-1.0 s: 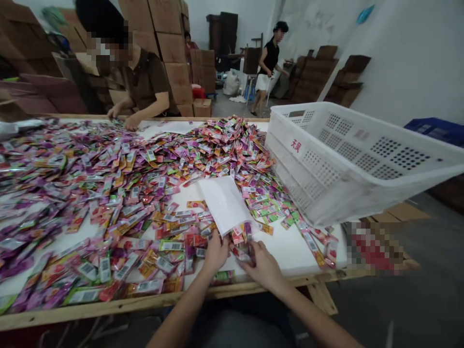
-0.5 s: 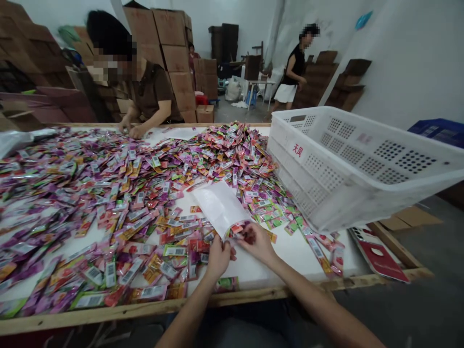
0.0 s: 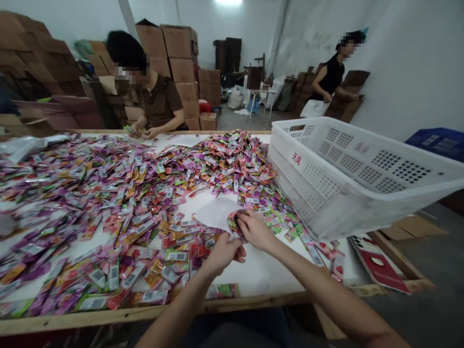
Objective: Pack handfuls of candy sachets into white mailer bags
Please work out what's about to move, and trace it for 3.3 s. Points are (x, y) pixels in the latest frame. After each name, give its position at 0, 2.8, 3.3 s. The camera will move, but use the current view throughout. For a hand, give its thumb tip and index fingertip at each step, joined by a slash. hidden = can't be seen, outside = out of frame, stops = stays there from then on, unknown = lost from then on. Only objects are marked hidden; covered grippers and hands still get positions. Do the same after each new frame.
white mailer bag: (218, 215) (254, 274) (257, 272)
left hand: (242, 240)/(241, 242) (226, 292)/(225, 269) (233, 314)/(248, 307)
right hand: (240, 220)/(235, 220) outside/(335, 336) (290, 317)/(278, 311)

